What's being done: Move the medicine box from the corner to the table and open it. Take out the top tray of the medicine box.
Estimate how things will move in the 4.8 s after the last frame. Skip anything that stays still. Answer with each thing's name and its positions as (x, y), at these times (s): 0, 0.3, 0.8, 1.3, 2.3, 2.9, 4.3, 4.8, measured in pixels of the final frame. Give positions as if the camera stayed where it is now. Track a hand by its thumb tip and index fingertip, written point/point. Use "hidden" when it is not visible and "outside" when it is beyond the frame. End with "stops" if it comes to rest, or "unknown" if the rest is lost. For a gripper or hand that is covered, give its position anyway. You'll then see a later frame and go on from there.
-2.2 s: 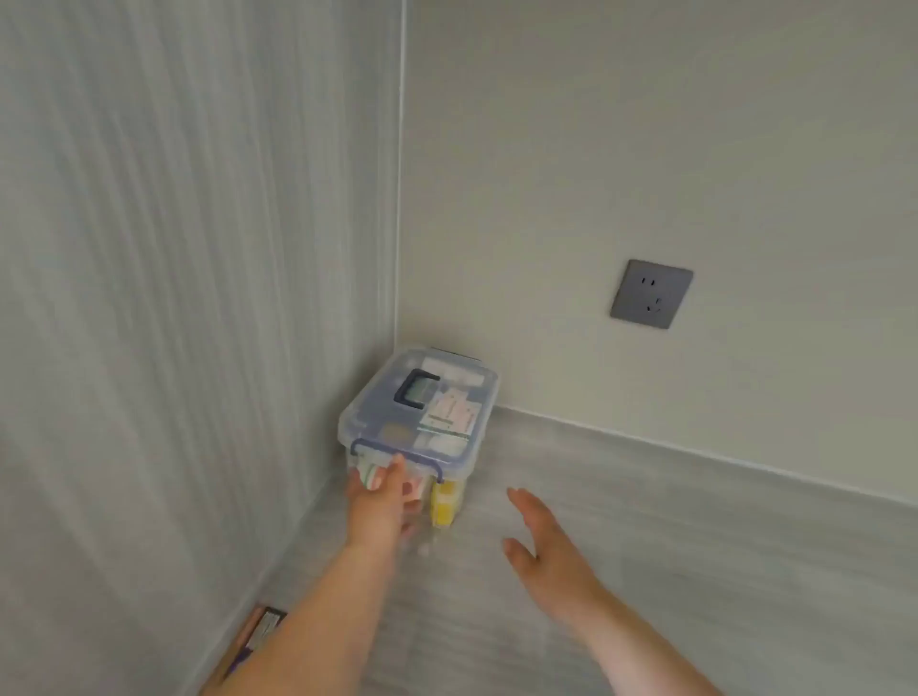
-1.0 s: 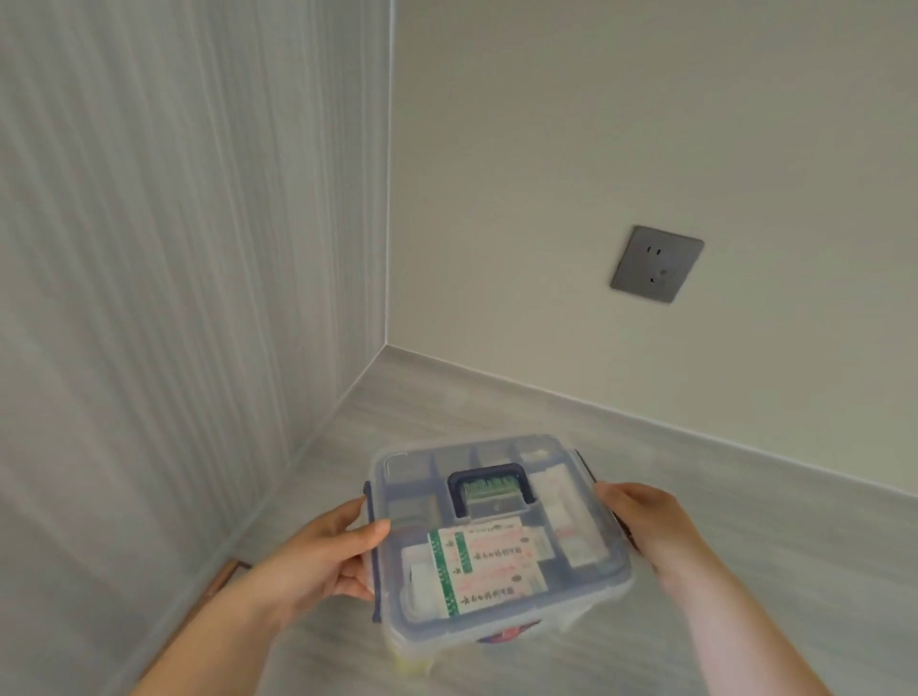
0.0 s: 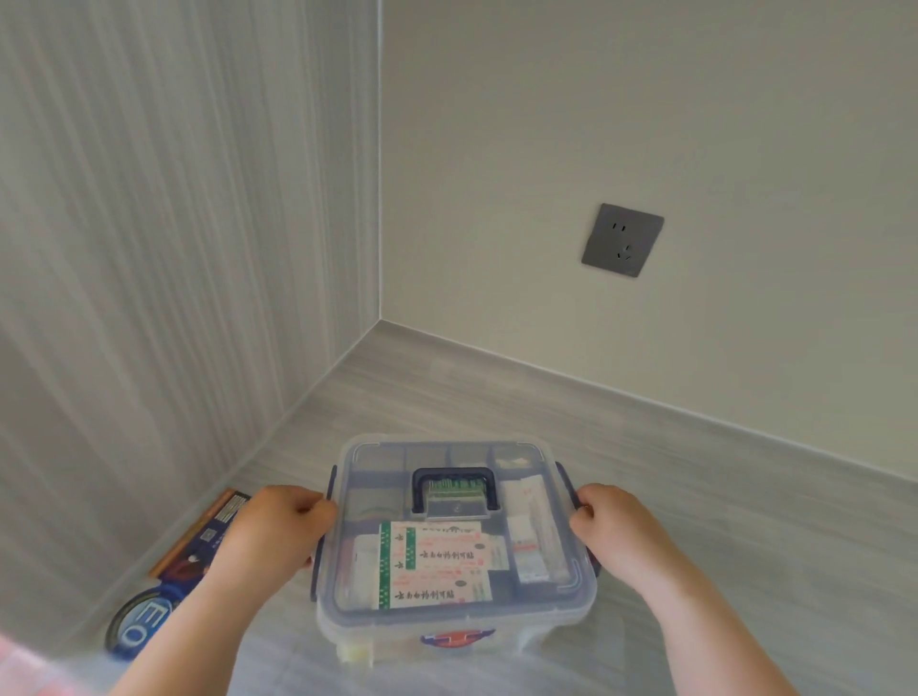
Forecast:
clear lid with blue handle: (455, 527) (455, 527) (455, 527) (452, 524) (652, 487) (676, 582) (592, 515) (592, 515)
blue compartment tray: (455, 532) (455, 532) (455, 532) (455, 532) (455, 532) (455, 532) (458, 477) (475, 370)
left hand: (318, 507)/(320, 538) (318, 502)/(324, 535) (295, 521)/(319, 535) (310, 485)/(327, 475) (357, 554)/(337, 501) (404, 611)/(340, 504) (368, 425)/(376, 423) (417, 325)/(421, 326)
right hand: (582, 508)/(584, 529) (591, 518)/(562, 515) (518, 507)/(514, 457) (452, 467)/(443, 452) (682, 447)/(678, 432) (689, 551)/(678, 543) (522, 424)/(519, 427) (527, 344)/(523, 345)

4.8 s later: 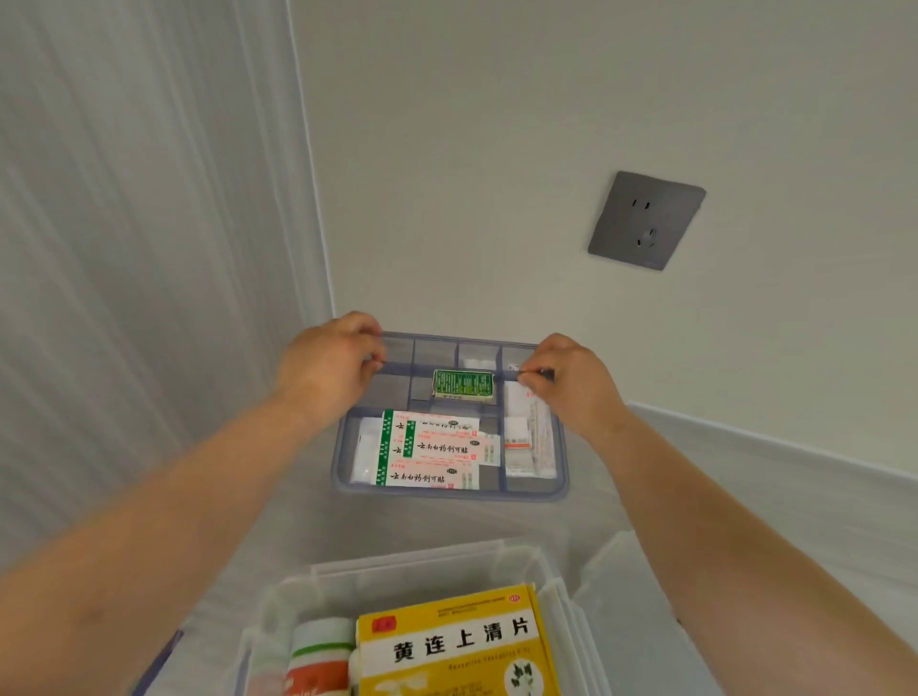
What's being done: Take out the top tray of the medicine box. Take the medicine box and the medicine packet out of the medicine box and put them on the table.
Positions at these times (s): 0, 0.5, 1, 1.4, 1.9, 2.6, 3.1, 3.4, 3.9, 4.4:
clear plastic first-aid box: (423, 639) (423, 639) (423, 639) (423, 639) (423, 639) (435, 645) (387, 619) (374, 609) (369, 616) (351, 623)
blue compartment tray: (453, 413) (453, 460) stops
yellow medicine carton: (452, 653) (452, 653) (452, 653) (452, 653) (465, 644) (484, 615) (629, 560) (603, 608) (556, 625) (549, 615)
left hand: (369, 357)/(376, 356) (387, 406)/(392, 408) (387, 422)/(397, 393) (294, 600)/(308, 591) outside/(331, 665) outside outside outside outside outside
right hand: (522, 372)/(517, 371) (504, 421)/(504, 432) (531, 426)/(518, 399) (511, 560)/(487, 518) outside/(443, 586) (486, 639)/(469, 563) (642, 580)/(625, 551) (613, 612)/(614, 589) (557, 612)/(568, 569) (376, 650)/(346, 594)

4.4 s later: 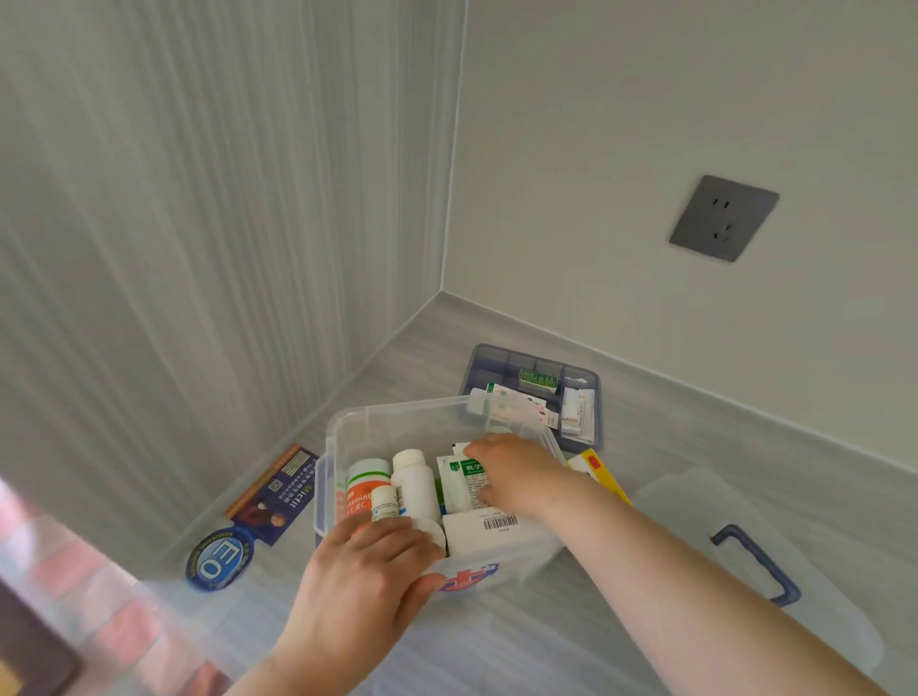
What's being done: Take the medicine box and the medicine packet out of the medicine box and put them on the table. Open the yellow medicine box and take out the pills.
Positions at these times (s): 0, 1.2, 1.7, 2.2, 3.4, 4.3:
clear plastic first-aid box: (442, 499) (437, 488) (428, 490) (425, 488) (438, 466) (431, 475)
yellow medicine carton: (600, 478) (600, 478) (600, 478) (600, 478) (583, 518) (738, 683)
white and green medicine sachet: (470, 481) (653, 567) outside outside stops
left hand: (450, 553)/(435, 570) (433, 579)/(428, 571) (476, 562)/(436, 570) (478, 550)/(435, 567) (478, 516)/(437, 528) outside/(729, 570)
right hand: (479, 484)/(458, 452) (645, 532)/(651, 533) (664, 679)/(678, 686) (657, 621)/(669, 596) (553, 545)/(621, 502) outside/(787, 620)

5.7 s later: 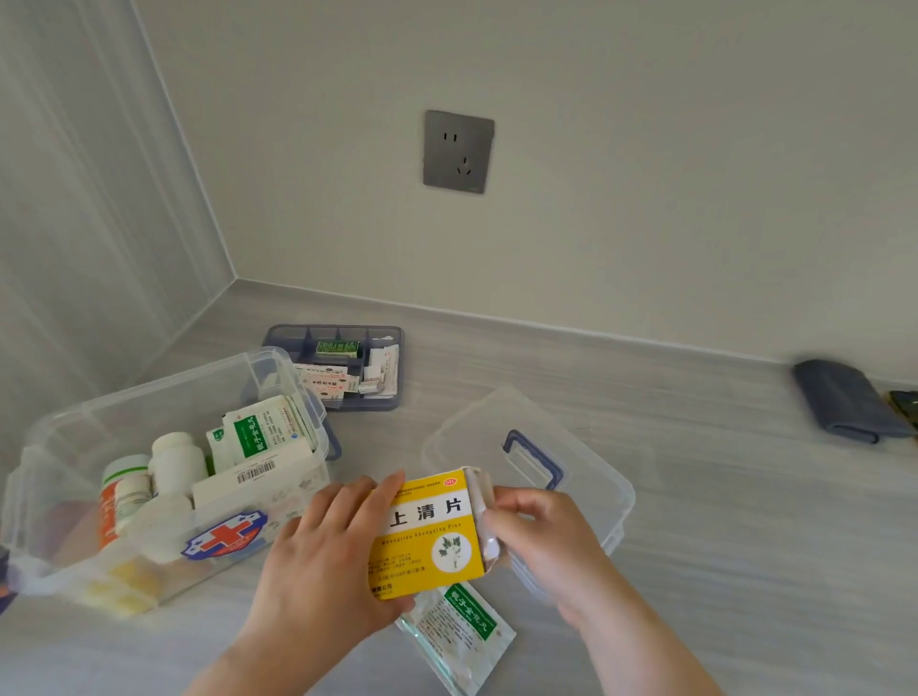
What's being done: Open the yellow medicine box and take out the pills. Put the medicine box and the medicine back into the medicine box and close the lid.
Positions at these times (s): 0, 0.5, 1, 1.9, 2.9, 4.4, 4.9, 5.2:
yellow medicine carton: (416, 535) (440, 540) (484, 573) (440, 581) (358, 540) (252, 440) (235, 460) (235, 460)
blister pack of orange pills: (486, 519) (624, 516) (664, 660) (664, 654) (664, 654) hidden hidden hidden
left hand: (413, 672)/(390, 505) (458, 600)/(425, 461) (509, 640)/(481, 491) (467, 656)/(430, 500) (333, 619)/(264, 488) (222, 468)/(187, 388) (157, 387)/(126, 366) (161, 385)/(135, 419)
right hand: (478, 519)/(473, 534) (675, 534)/(673, 542) (705, 626)/(700, 636) (506, 562)/(488, 524) (404, 526)/(392, 491) (292, 386)/(294, 357) (375, 353)/(364, 335) (385, 348)/(367, 334)

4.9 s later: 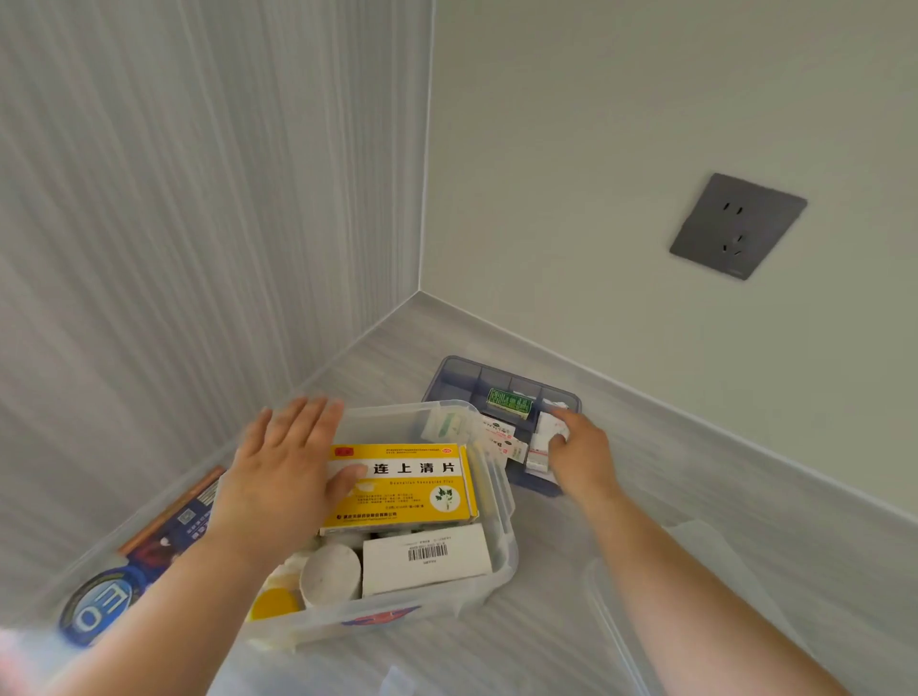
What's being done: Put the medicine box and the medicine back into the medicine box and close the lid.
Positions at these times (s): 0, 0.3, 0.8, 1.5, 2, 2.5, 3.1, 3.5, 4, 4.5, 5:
clear lid with blue handle: (688, 617) (688, 617) (688, 617) (688, 617) (688, 617) (688, 617) (688, 617) (688, 617) (716, 672) (731, 576) (426, 474)
blue compartment tray: (502, 422) (499, 425) (510, 430) (448, 435) (375, 477) (372, 483) (372, 496) (366, 504) stops
left hand: (376, 449)/(336, 390) (368, 431)/(325, 440) (381, 434)/(342, 419) (291, 425)/(257, 373) (227, 493)/(235, 491) (222, 496)/(222, 494) (233, 500)/(226, 437) (277, 536)/(278, 478) (462, 645)/(426, 594) (283, 590)/(277, 523) (234, 554)/(201, 494)
right hand: (561, 435)/(550, 406) (564, 423)/(543, 397) (578, 407)/(566, 411) (522, 375)/(514, 374) (431, 411)/(427, 410) (471, 451)/(466, 390) (470, 458)/(447, 410) (524, 478)/(536, 431) (762, 679)/(749, 655) (789, 551)/(781, 544) (450, 442)/(446, 445)

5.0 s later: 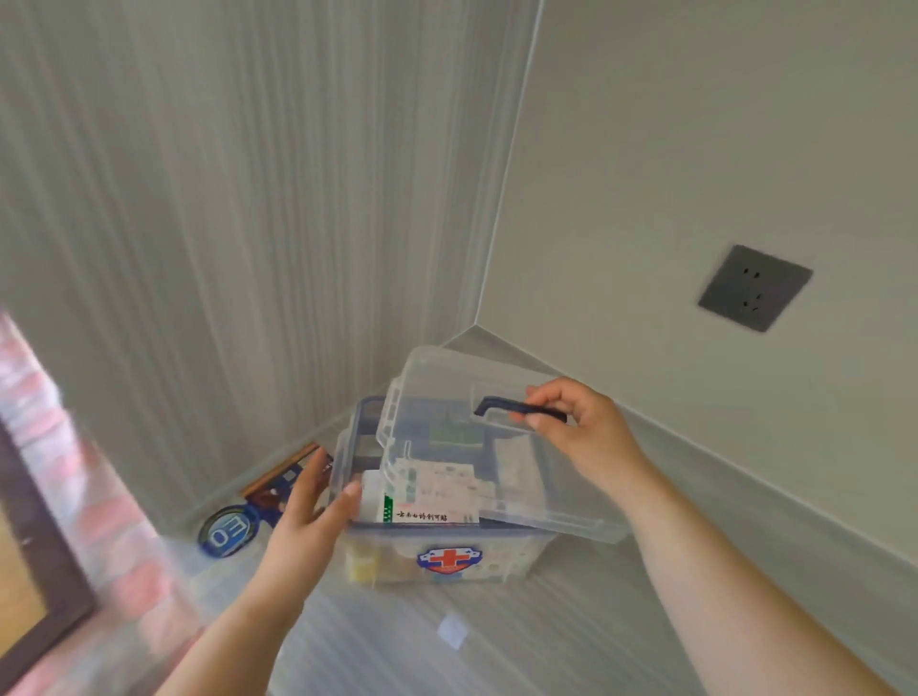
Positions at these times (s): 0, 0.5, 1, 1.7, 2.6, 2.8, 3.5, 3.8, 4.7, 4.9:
clear plastic first-aid box: (448, 502) (448, 502) (448, 502) (448, 502) (448, 502) (448, 502) (446, 484) (454, 447) (455, 370) (456, 368)
clear lid with blue handle: (498, 445) (438, 447) (439, 454) (446, 458) (450, 463) (450, 463) (447, 455) (454, 424) (460, 351) (461, 348)
blue compartment tray: (448, 462) (448, 462) (448, 462) (448, 462) (448, 462) (448, 462) (446, 461) (453, 430) (458, 356) (459, 353)
left hand: (357, 482)/(332, 441) (309, 458)/(336, 449) (356, 463)/(345, 426) (357, 460)/(350, 421) (422, 460)/(407, 409) (438, 475)/(413, 413) (453, 542)/(439, 487) (483, 479)/(472, 420) (505, 377)/(495, 347) (500, 385)/(501, 358)
right hand: (522, 416)/(526, 409) (463, 424)/(461, 421) (452, 439)/(436, 430) (451, 426)/(473, 389) (519, 419)/(545, 396) (521, 449)/(507, 476) (532, 435)/(531, 439) (540, 417)/(554, 403) (518, 355)/(522, 337) (571, 419)/(568, 390)

